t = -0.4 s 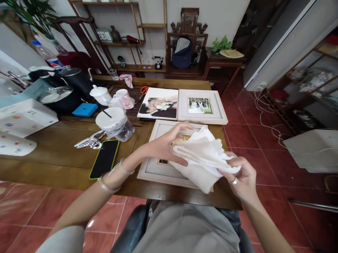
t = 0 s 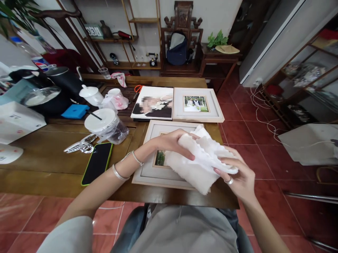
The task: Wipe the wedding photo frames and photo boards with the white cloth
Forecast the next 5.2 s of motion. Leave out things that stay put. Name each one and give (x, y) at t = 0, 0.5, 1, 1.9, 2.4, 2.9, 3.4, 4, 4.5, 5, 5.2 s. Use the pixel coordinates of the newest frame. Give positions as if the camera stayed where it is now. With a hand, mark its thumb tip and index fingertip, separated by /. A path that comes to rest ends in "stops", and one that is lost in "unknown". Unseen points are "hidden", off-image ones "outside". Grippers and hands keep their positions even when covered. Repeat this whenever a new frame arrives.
wooden-framed wedding photo with golden arch: (164, 156) (164, 156) (164, 156) (164, 156) (164, 156) (164, 156) (164, 156) (164, 156) (171, 155) stops
fluffy white cloth: (200, 160) (197, 159) (203, 157) (201, 153) (202, 149) (208, 148) (221, 143) (248, 146) (218, 139) (204, 150) (204, 151)
left hand: (193, 161)/(194, 153) (203, 149)/(204, 150) (201, 138)/(205, 135) (201, 135)/(202, 133) (189, 150)/(189, 128) (192, 146)/(191, 125) (200, 132)/(192, 117) (145, 144)/(142, 136) (152, 153)/(147, 142) stops
right hand: (216, 167)/(219, 163) (216, 166)/(214, 167) (224, 149)/(226, 151) (215, 141)/(219, 143) (226, 149)/(231, 147) (215, 166)/(217, 155) (220, 151)/(227, 134) (250, 143)/(264, 123) (214, 159)/(212, 160) (201, 169)/(195, 172) (201, 168)/(201, 174)

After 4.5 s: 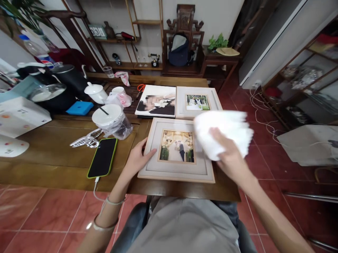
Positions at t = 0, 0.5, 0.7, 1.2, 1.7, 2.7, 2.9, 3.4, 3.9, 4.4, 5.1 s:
fluffy white cloth: (222, 134) (207, 145) (207, 145) (224, 138) (243, 130) (221, 124) (205, 127) (205, 128) (205, 126) (207, 147) (219, 111)
left hand: (156, 148)/(151, 138) (155, 147)/(151, 137) (155, 147)/(151, 137) (155, 147)/(150, 138) (155, 146)/(150, 137) (156, 149)/(160, 134) (156, 150)/(164, 135) (158, 148)/(168, 139) (161, 144)/(166, 133) stops
right hand: (217, 153)/(215, 154) (204, 164)/(198, 167) (204, 162)/(204, 167) unknown

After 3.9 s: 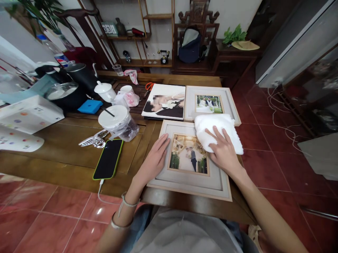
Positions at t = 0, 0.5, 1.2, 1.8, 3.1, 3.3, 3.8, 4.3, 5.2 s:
wooden-framed wedding photo with golden arch: (189, 155) (186, 153) (191, 152) (186, 146) (190, 150) (191, 151) (191, 155) (191, 152) (189, 143)
fluffy white cloth: (218, 133) (218, 157) (237, 118) (211, 167) (200, 181) (211, 127) (198, 129) (244, 138) (207, 169)
right hand: (215, 150)/(209, 152) (216, 184)/(208, 183) (231, 140)/(223, 142) (211, 196)/(201, 194) (229, 197)/(217, 204) (222, 147)/(218, 153) (196, 144)/(184, 142) (254, 141)/(246, 142) (218, 190)/(205, 201)

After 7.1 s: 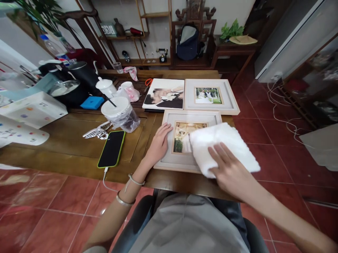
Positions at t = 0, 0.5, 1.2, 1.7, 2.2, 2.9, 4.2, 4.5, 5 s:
wooden-framed wedding photo with golden arch: (187, 139) (192, 139) (188, 138) (192, 137) (187, 135) (190, 144) (193, 124) (192, 141) (190, 142)
fluffy white cloth: (221, 148) (236, 120) (223, 151) (218, 110) (217, 149) (204, 122) (192, 147) (212, 126) (187, 114)
left hand: (167, 135)/(176, 128) (167, 135)/(175, 129) (167, 133)/(175, 128) (166, 132)/(174, 126) (167, 132)/(174, 125) (167, 132)/(174, 124) (170, 132)/(175, 122) (174, 136)/(178, 127) (166, 137)/(178, 129)
right hand: (218, 170)/(211, 171) (243, 142)/(238, 149) (221, 172)/(211, 174) (218, 127)/(209, 126) (217, 170)/(206, 172) (199, 140)/(189, 139) (180, 168)/(176, 169) (222, 126)/(221, 133) (176, 129)/(172, 123)

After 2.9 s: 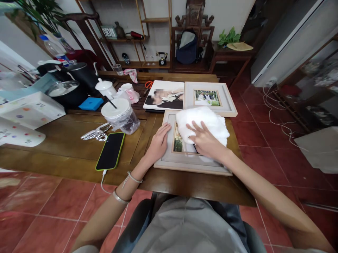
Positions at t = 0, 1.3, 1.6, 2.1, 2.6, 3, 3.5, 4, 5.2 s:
wooden-framed wedding photo with golden arch: (189, 146) (193, 127) (191, 144) (190, 144) (191, 141) (191, 140) (186, 141) (182, 140) (192, 140)
fluffy white cloth: (203, 125) (192, 150) (212, 129) (186, 117) (219, 123) (218, 113) (213, 138) (213, 140) (230, 109)
left hand: (167, 134)/(174, 127) (170, 134)/(174, 124) (174, 138)/(178, 129) (166, 139)/(178, 131) (164, 139)/(177, 131) (165, 138)/(177, 131) (164, 139)/(176, 130) (170, 134)/(176, 128) (174, 138)/(177, 131)
right hand: (198, 143)/(189, 141) (179, 171)/(176, 171) (221, 129)/(220, 136) (175, 131)/(172, 125) (229, 137)/(222, 141) (223, 133)/(218, 134) (219, 156)/(205, 153) (214, 160)/(201, 159) (235, 132)/(233, 143)

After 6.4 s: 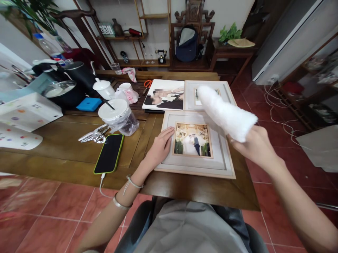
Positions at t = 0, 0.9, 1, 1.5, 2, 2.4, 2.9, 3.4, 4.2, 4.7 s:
wooden-framed wedding photo with golden arch: (192, 141) (191, 137) (191, 146) (181, 142) (190, 144) (190, 147) (193, 129) (185, 141) (191, 141) (193, 141)
fluffy white cloth: (225, 114) (204, 161) (207, 142) (207, 136) (230, 147) (196, 120) (191, 152) (217, 138) (229, 154) (212, 121)
left hand: (171, 138)/(178, 131) (171, 138)/(177, 131) (171, 138)/(177, 131) (171, 138)/(177, 131) (172, 138)/(178, 131) (173, 138)/(174, 123) (171, 136)/(175, 127) (171, 136)/(174, 126) (173, 140)/(178, 131) (168, 141)/(176, 129)
right hand: (230, 134)/(228, 141) (231, 184)/(211, 186) (231, 159)/(214, 159) (211, 155)/(193, 151) (242, 145)/(238, 151) (189, 135)/(178, 130) (194, 172)/(180, 176) (218, 159)/(199, 152) (249, 173)/(238, 183) (214, 133)/(203, 129)

